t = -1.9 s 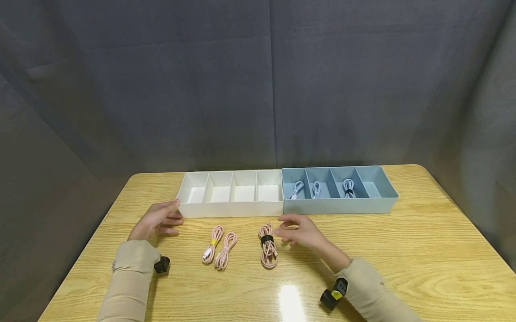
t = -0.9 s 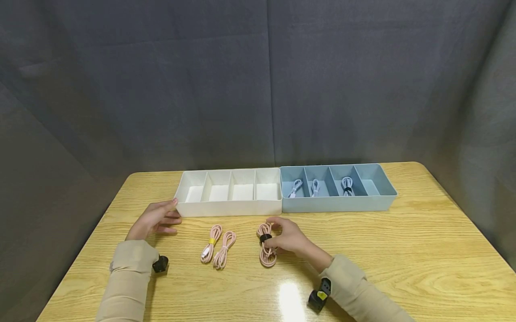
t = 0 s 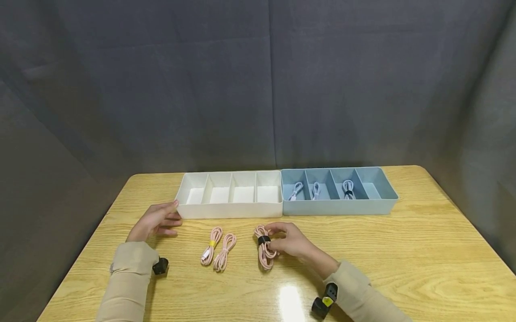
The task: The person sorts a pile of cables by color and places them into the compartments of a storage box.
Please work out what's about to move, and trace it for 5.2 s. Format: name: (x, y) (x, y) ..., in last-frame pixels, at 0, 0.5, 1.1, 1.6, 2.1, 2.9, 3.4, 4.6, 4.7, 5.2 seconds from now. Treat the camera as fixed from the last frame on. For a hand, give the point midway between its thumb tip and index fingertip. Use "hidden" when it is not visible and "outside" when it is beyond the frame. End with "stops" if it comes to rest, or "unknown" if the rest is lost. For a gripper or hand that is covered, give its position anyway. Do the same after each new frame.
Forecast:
pink cable with black strap: (264, 247) (263, 239) (263, 226) (265, 208) (270, 191) stops
right hand: (268, 233) (267, 227) (267, 215) (270, 200) (275, 184) (275, 182) (275, 188) (260, 206) (259, 207) (250, 215)

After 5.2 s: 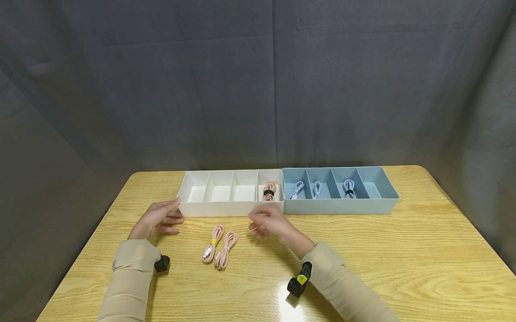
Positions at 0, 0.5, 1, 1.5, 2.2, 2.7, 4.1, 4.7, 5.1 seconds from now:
plain pink coiled cable: (226, 250) (226, 250) (226, 250) (227, 250) (229, 252) (230, 245) (236, 209) (243, 194) (247, 186)
right hand: (251, 213) (241, 222) (233, 231) (234, 234) (237, 234) (238, 228) (245, 192) (252, 179) (256, 173)

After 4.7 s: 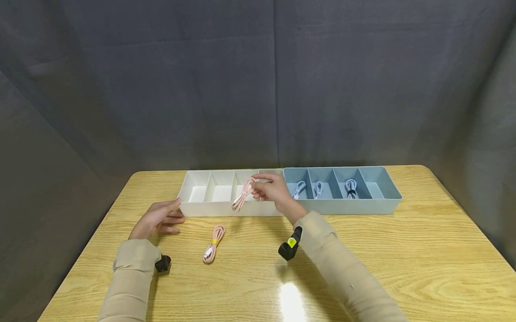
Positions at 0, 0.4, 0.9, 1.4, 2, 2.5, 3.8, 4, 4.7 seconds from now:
right hand: (253, 179) (257, 173) (258, 178) (251, 183) (242, 201) (234, 211) (223, 226) (223, 228) (226, 224)

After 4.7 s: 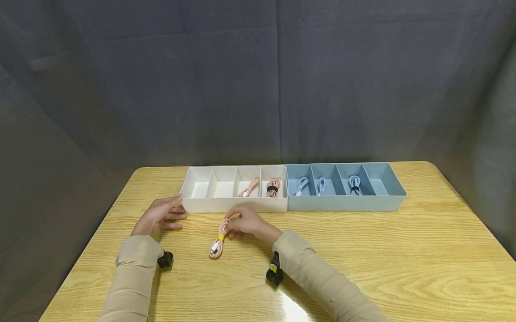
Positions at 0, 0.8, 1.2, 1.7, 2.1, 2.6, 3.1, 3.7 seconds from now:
pink cable with yellow strap: (220, 238) (220, 230) (221, 224) (223, 207) (224, 189) (223, 183) (220, 187) (220, 187)
right hand: (228, 221) (229, 212) (230, 206) (232, 191) (236, 176) (238, 171) (238, 176) (250, 183)

